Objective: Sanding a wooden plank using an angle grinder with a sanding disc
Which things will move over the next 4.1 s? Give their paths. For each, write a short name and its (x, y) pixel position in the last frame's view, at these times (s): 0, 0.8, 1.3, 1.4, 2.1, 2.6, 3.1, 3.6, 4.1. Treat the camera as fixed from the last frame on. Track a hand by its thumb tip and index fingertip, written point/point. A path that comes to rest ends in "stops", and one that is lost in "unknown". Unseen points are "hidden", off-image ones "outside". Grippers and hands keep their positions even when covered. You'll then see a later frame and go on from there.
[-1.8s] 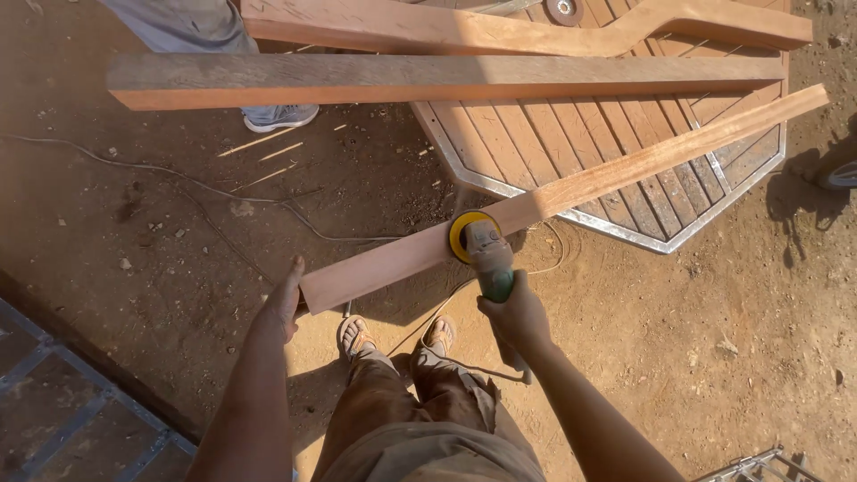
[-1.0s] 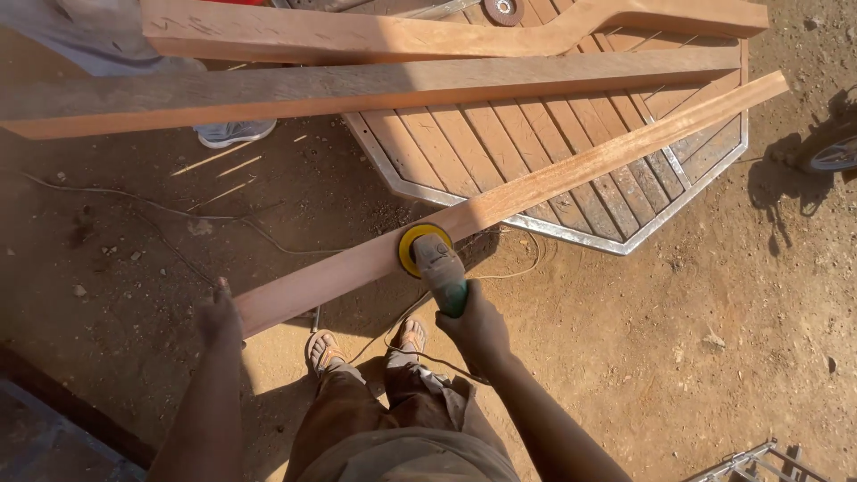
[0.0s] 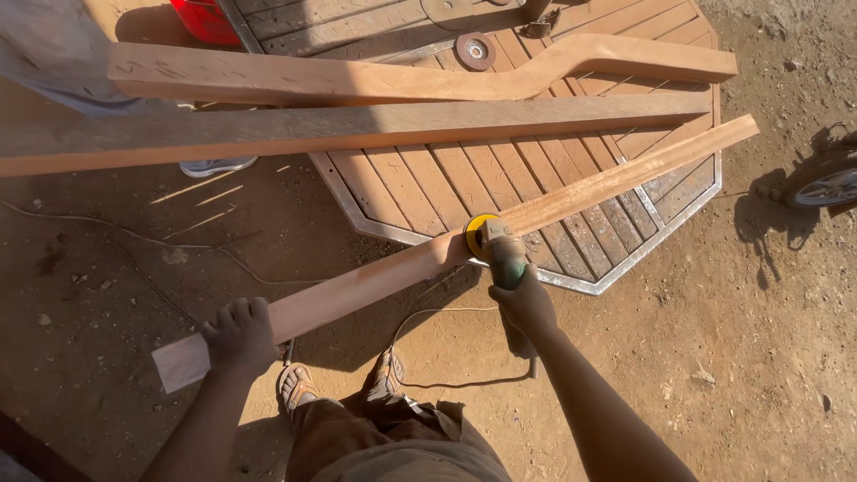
green angle grinder with yellow sanding disc: (506, 262) (448, 259) (401, 275) (359, 297) (509, 256) (548, 271) (442, 287) (555, 252) (250, 329)
long straight light wooden plank: (453, 249) (476, 234) (455, 246) (450, 248) (459, 246) (470, 244) (472, 247) (482, 244) (426, 260)
left hand: (275, 343)/(255, 315) (272, 334)/(254, 310) (262, 334)/(252, 312) (268, 339)/(250, 308) (267, 339)/(246, 310) (255, 336)/(239, 313) (266, 333)/(251, 311) (230, 331)/(175, 325) (85, 370)/(161, 354)
right hand: (485, 292)/(517, 279) (443, 297)/(466, 279) (404, 320)/(424, 299) (374, 337)/(391, 313) (498, 293)/(522, 282) (537, 303)/(563, 295) (453, 328)/(470, 304) (536, 271)/(562, 268) (258, 380)/(289, 345)

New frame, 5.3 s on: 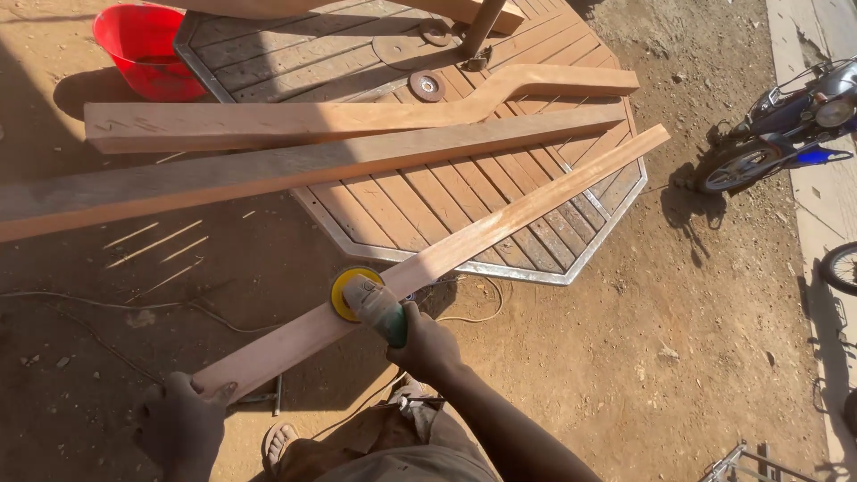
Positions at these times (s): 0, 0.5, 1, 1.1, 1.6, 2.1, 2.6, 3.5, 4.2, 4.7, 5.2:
green angle grinder with yellow sanding disc: (376, 308) (563, 201) (535, 215) (514, 227) (597, 197) (499, 237) (599, 201) (556, 220) (618, 180) (592, 189) (645, 178)
long straight light wooden plank: (439, 258) (496, 218) (506, 213) (491, 224) (496, 216) (517, 206) (522, 208) (496, 223) (560, 178) (568, 177) (562, 183)
left hand: (230, 384)/(197, 395) (387, 293)/(388, 270) (390, 299)/(385, 273) (390, 300)/(381, 275) (389, 298)/(384, 273) (391, 302)/(382, 276) (390, 304)/(381, 278) (390, 300)/(381, 276) (384, 280)/(387, 276) (484, 253)/(466, 232) (480, 252)/(465, 231)
right hand: (392, 353)/(402, 314) (559, 224)/(573, 213) (536, 246)/(553, 233) (527, 256)/(534, 236) (584, 212)/(601, 209) (518, 266)/(522, 246) (592, 220)/(605, 212) (554, 249)/(571, 239) (614, 198)/(627, 192) (601, 213)/(609, 204) (638, 193)/(650, 190)

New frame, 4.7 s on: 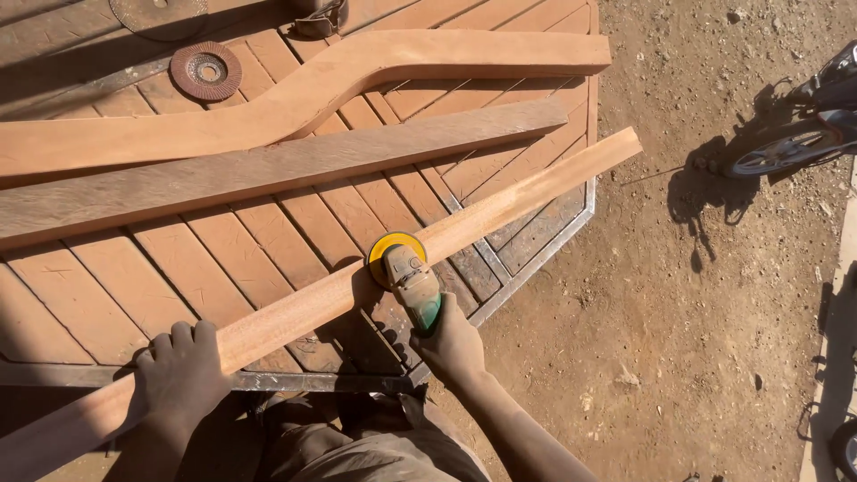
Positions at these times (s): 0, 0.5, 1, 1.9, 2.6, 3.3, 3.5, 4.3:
green angle grinder with yellow sanding disc: (415, 287) (515, 267) (338, 331) (393, 282) (470, 251) (555, 236) (466, 274) (434, 276)
long straight light wooden plank: (315, 305) (313, 304) (267, 330) (318, 304) (330, 299) (342, 291) (345, 291) (322, 300)
left hand: (235, 374)/(207, 341) (226, 374)/(206, 339) (214, 358)/(203, 349) (242, 377)/(204, 340) (234, 379)/(202, 340) (229, 377)/(200, 341) (221, 373)/(202, 340) (230, 369)/(205, 337)
right hand: (414, 336)/(440, 314) (496, 294)/(524, 286) (359, 380)/(377, 333) (415, 322)/(429, 298) (463, 294)/(490, 278) (540, 261)/(567, 254) (465, 319)/(488, 298) (429, 322)/(455, 303)

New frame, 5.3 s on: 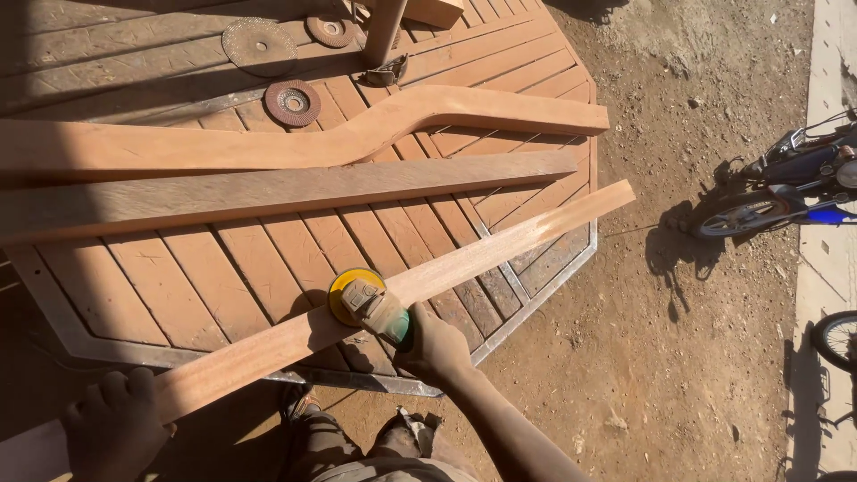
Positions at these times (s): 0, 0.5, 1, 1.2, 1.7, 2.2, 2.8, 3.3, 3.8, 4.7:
green angle grinder with yellow sanding disc: (379, 312) (495, 260) (642, 200) (670, 192) (568, 224) (670, 195) (604, 224) (659, 212) (669, 208) (667, 209)
long straight light wooden plank: (308, 332) (394, 291) (501, 246) (500, 249) (489, 253) (495, 250) stops
left hand: (156, 421)/(133, 395) (330, 293)/(312, 302) (474, 236)/(463, 246) (473, 239)/(461, 250) (462, 243)/(452, 251) (463, 243)/(454, 251) (459, 241)/(454, 251) (455, 246)/(451, 255) (458, 244)/(452, 254) (465, 239)/(456, 249)
right hand: (404, 354)/(414, 327) (501, 294)/(521, 278) (634, 215)/(652, 214) (660, 202)/(675, 201) (586, 246)/(592, 237) (659, 205)/(673, 208) (616, 250)/(622, 237) (651, 229)/(667, 228) (659, 223)/(673, 222) (656, 221)/(672, 222)

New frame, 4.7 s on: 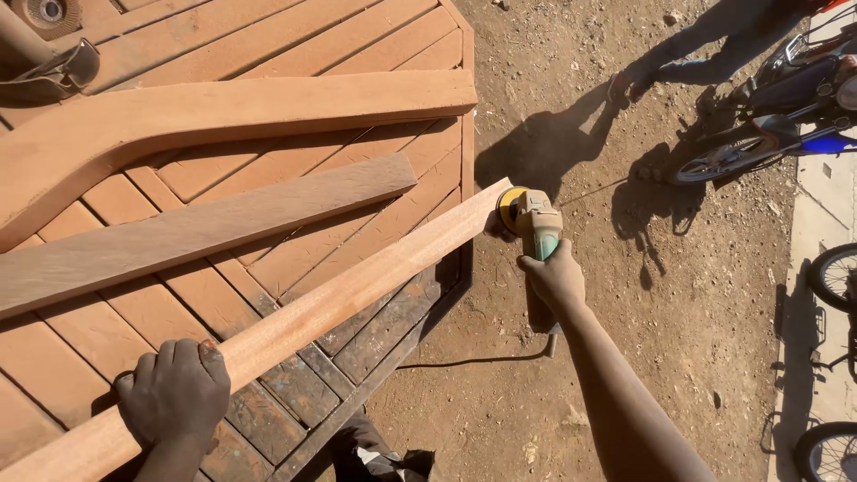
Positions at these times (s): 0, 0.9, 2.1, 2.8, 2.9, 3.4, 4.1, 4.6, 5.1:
green angle grinder with yellow sanding disc: (540, 237) (445, 309) (568, 212) (67, 470) outside (333, 350) outside outside outside
long straight light wooden plank: (274, 339) (165, 393) hidden outside outside outside (30, 480) outside outside
left hand: (201, 345)/(192, 360) outside unknown
right hand: (522, 260)/(550, 255) (426, 349)/(459, 334) (538, 232)/(570, 231) outside outside (300, 400)/(348, 380) outside outside outside

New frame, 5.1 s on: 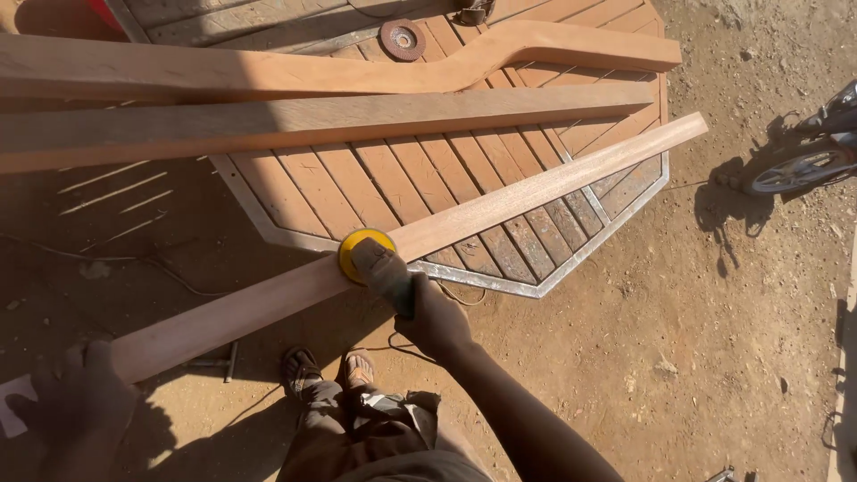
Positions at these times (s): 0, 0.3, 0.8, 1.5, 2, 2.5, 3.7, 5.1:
green angle grinder with yellow sanding disc: (384, 274) (547, 228) (279, 319) (275, 333) (89, 408) (130, 419) (395, 316) (340, 289)
long straight light wooden plank: (404, 244) (377, 254) (363, 266) (298, 286) (281, 286) (269, 291) (361, 260) (405, 263)
left hand: (139, 393)/(99, 350) (126, 389)/(102, 345) (130, 385)/(96, 347) outside/(28, 395) outside/(20, 395) outside/(5, 401) (89, 387)/(141, 412) (124, 463)/(150, 411)
right hand: (402, 318)/(417, 293) (525, 255)/(551, 245) (313, 362)/(326, 326) (258, 385)/(302, 349) (113, 470)/(134, 409) outside/(170, 439) (370, 357)/(407, 344) (348, 323)/(362, 291)

